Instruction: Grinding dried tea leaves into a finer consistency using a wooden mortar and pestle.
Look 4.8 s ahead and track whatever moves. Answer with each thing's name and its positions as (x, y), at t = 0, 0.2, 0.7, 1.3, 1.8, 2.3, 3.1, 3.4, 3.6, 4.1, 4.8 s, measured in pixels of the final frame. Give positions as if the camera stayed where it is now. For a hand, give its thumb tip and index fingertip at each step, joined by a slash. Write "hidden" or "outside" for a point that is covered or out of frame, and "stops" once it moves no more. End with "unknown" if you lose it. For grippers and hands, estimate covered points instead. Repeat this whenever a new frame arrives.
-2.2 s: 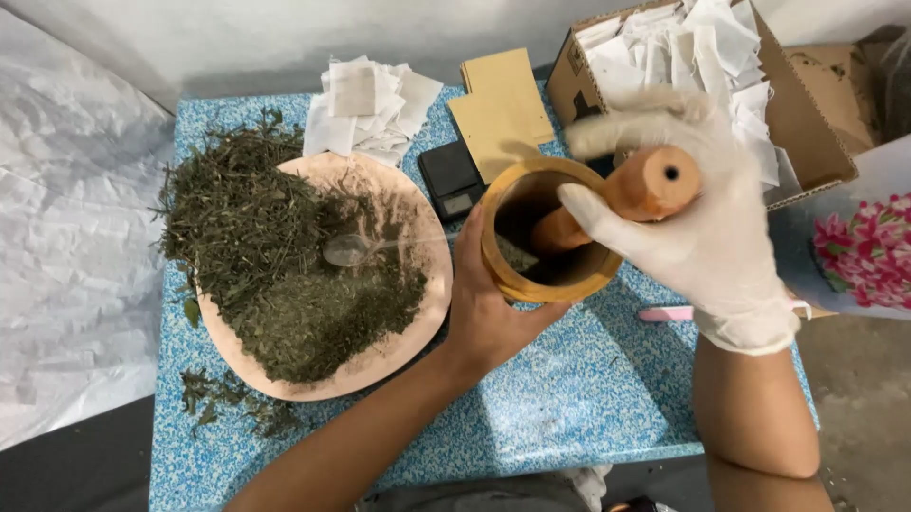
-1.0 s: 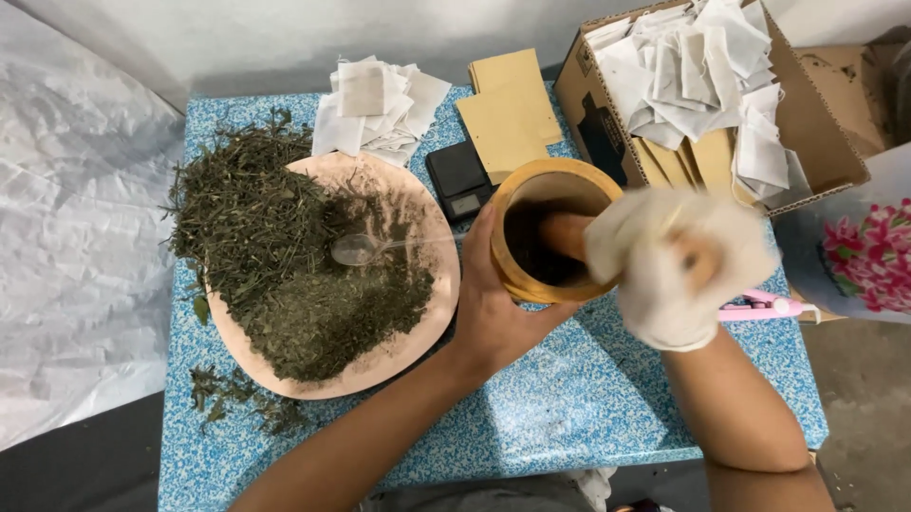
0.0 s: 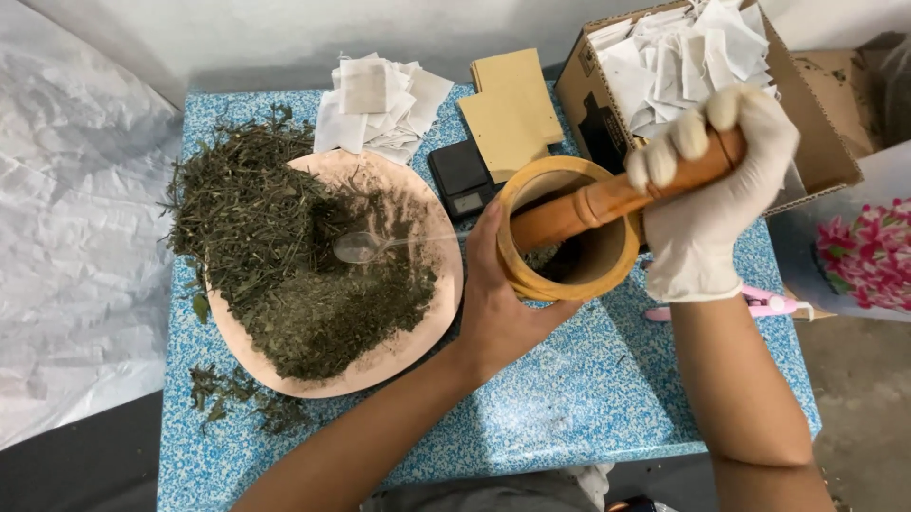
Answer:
wooden pestle: (623, 193) (596, 187) (504, 239) (641, 238) (561, 171) (506, 281) (637, 200) (552, 172) (502, 218) (596, 308) (613, 207)
left hand: (587, 287)/(500, 207) (590, 291)/(497, 208) (583, 302)/(507, 201) (598, 291)/(519, 195) (599, 295)/(521, 182) (572, 270)/(529, 191) (600, 298)/(512, 184) (608, 297)/(539, 184) (601, 304)/(525, 192) (584, 304)/(508, 191) (601, 294)/(532, 187)
right hand: (747, 100)/(730, 149) (662, 52)/(658, 88) (434, 214)/(445, 232) (724, 199)/(717, 211) (547, 65)/(564, 91) (422, 255)/(439, 263) (703, 119)/(721, 125) (525, 84)/(539, 76) (421, 201)/(444, 188) (554, 347)/(559, 340) (690, 114)/(683, 125)

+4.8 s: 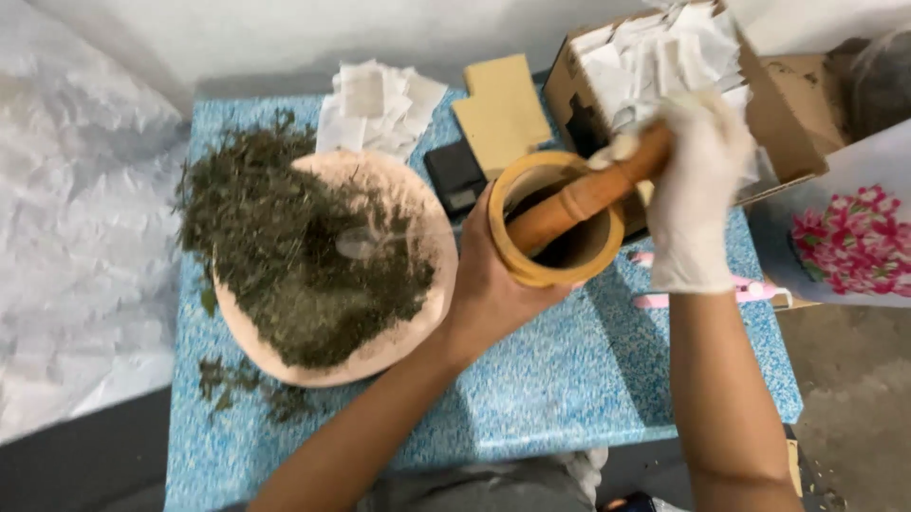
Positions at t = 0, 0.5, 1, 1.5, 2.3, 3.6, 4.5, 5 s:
wooden mortar: (555, 220) (554, 223) (555, 217) (557, 219) (555, 222) (519, 274) (527, 267) (530, 273)
wooden pestle: (595, 192) (490, 224) (607, 250) (638, 206) (599, 196) (576, 215) (584, 205) (583, 215)
left hand: (586, 272)/(520, 173) (560, 296)/(522, 232) (577, 285)/(495, 185) (579, 278)/(499, 185) (579, 281)/(497, 185) (548, 315)/(517, 202) (544, 319)/(488, 208) (550, 331)/(491, 214)
right hand: (661, 104)/(654, 114) (424, 194)/(478, 227) (577, 236)/(587, 220) (630, 176)/(648, 174) (565, 195)/(667, 206) (552, 237)/(535, 228) (557, 213)/(560, 204) (547, 203)/(587, 204)

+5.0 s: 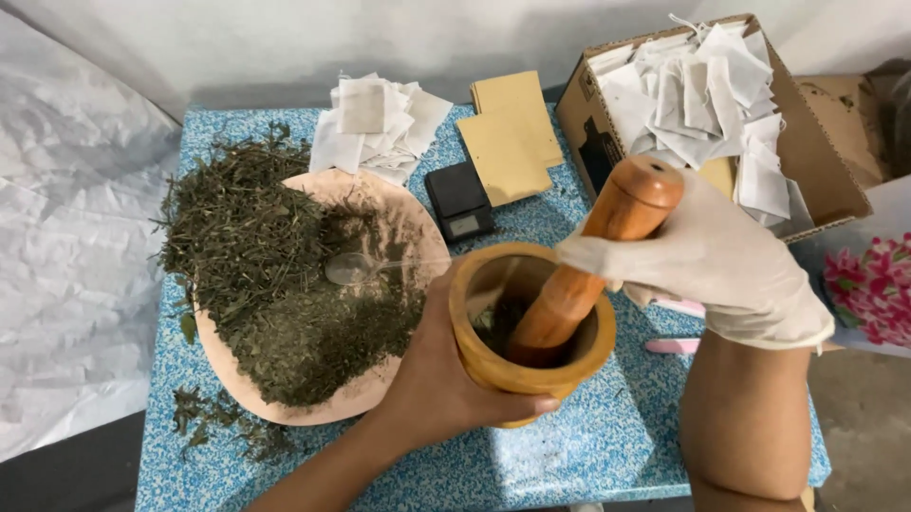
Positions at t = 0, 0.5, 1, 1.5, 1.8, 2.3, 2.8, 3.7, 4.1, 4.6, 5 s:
wooden mortar: (530, 329) (537, 332) (533, 331) (533, 335) (531, 334) (539, 333) (552, 313) (553, 300) stops
wooden pestle: (592, 265) (609, 264) (604, 250) (614, 268) (588, 299) (629, 317) (632, 310) (618, 306) (622, 299) (591, 317) (598, 331)
left hand: (549, 400)/(490, 256) (546, 406)/(491, 259) (542, 402)/(490, 260) (541, 404)/(495, 262) (545, 401)/(499, 254) (548, 407)/(499, 257) (579, 379)/(496, 258) (587, 362)/(494, 270) (574, 368)/(494, 265) (582, 367)/(504, 259) (572, 377)/(483, 255)
right hand: (552, 249)/(597, 252) (578, 265)/(605, 265) (575, 243)/(585, 255) (584, 277)/(573, 261) (565, 336)/(536, 288) (599, 343)/(575, 309) (614, 353)/(581, 279) (579, 334)/(579, 295) (591, 339)/(573, 274) (565, 361)/(541, 295) (572, 370)/(548, 305)

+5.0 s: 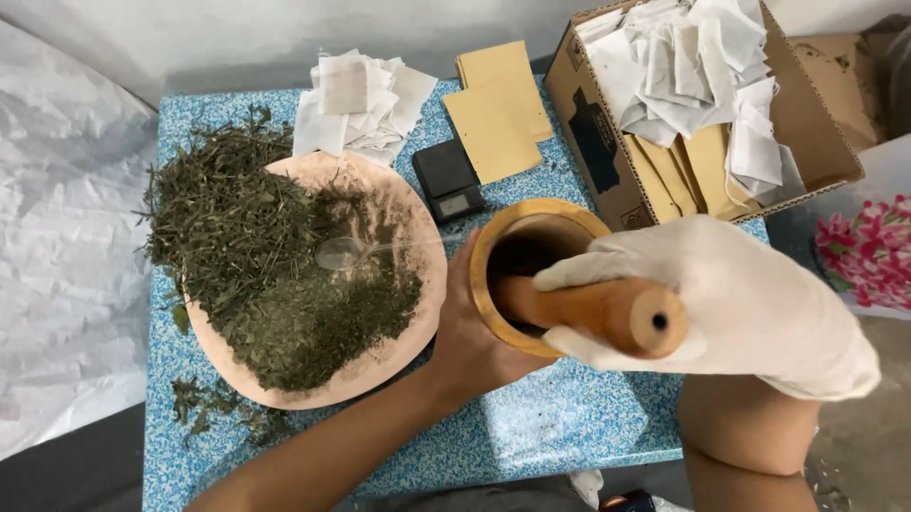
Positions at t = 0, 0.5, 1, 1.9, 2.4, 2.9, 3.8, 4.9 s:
wooden pestle: (585, 307) (602, 276) (583, 302) (600, 260) (589, 268) (599, 277) (598, 249) (598, 277)
left hand: (563, 352)/(471, 235) (564, 344)/(476, 237) (567, 351)/(478, 231) (567, 347)/(482, 231) (574, 345)/(486, 231) (499, 269)/(544, 229) (569, 346)/(481, 235) (572, 350)/(485, 232)
right hand: (560, 347)/(535, 284) (573, 315)/(563, 245) (560, 347)/(534, 276) (557, 288)/(562, 245) (551, 295)/(536, 254) (556, 302)/(580, 233) (564, 273)/(560, 235) (556, 293)/(567, 254)

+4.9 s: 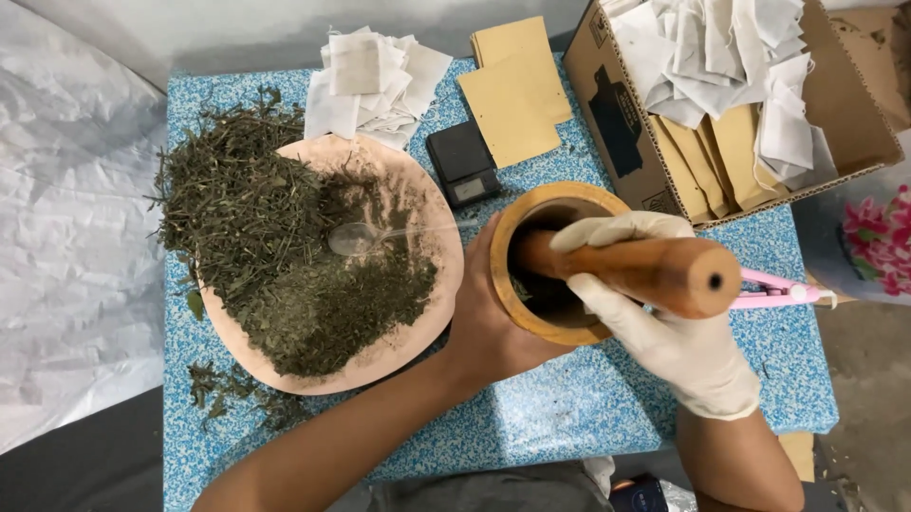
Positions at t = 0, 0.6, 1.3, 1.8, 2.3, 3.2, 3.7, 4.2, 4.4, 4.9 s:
wooden pestle: (623, 266) (649, 266) (637, 255) (612, 302) (628, 273) (661, 282) (641, 287) (643, 276) (661, 277) (662, 300)
left hand: (591, 340)/(503, 218) (585, 340)/(491, 224) (590, 338)/(506, 223) (578, 340)/(491, 217) (597, 333)/(526, 216) (586, 335)/(505, 215) (588, 340)/(502, 216) (587, 340)/(503, 219) (586, 339)/(496, 224) (587, 339)/(493, 221)
right hand: (578, 282)/(591, 241) (588, 266)/(608, 240) (588, 272)/(596, 252) (559, 296)/(575, 281) (580, 298)/(591, 265) (600, 285)/(615, 265) (589, 303)/(602, 275) (590, 291)/(609, 258) (603, 255)/(618, 249) (603, 273)/(606, 271)

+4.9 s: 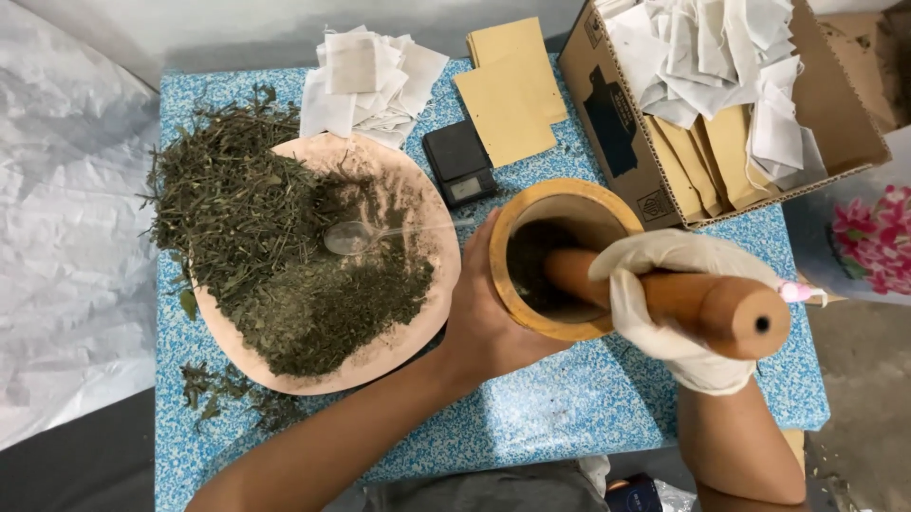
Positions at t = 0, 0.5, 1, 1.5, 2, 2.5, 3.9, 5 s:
wooden pestle: (660, 296) (662, 299) (654, 230) (642, 272) (632, 281) (638, 287) (637, 286) (639, 307)
right hand: (602, 270)/(605, 268) (605, 275)/(619, 274) (627, 198)/(639, 205) (651, 281)/(688, 241) (618, 253)/(624, 320) (634, 258)/(662, 326) (603, 258)/(619, 331) (615, 270)/(635, 331)

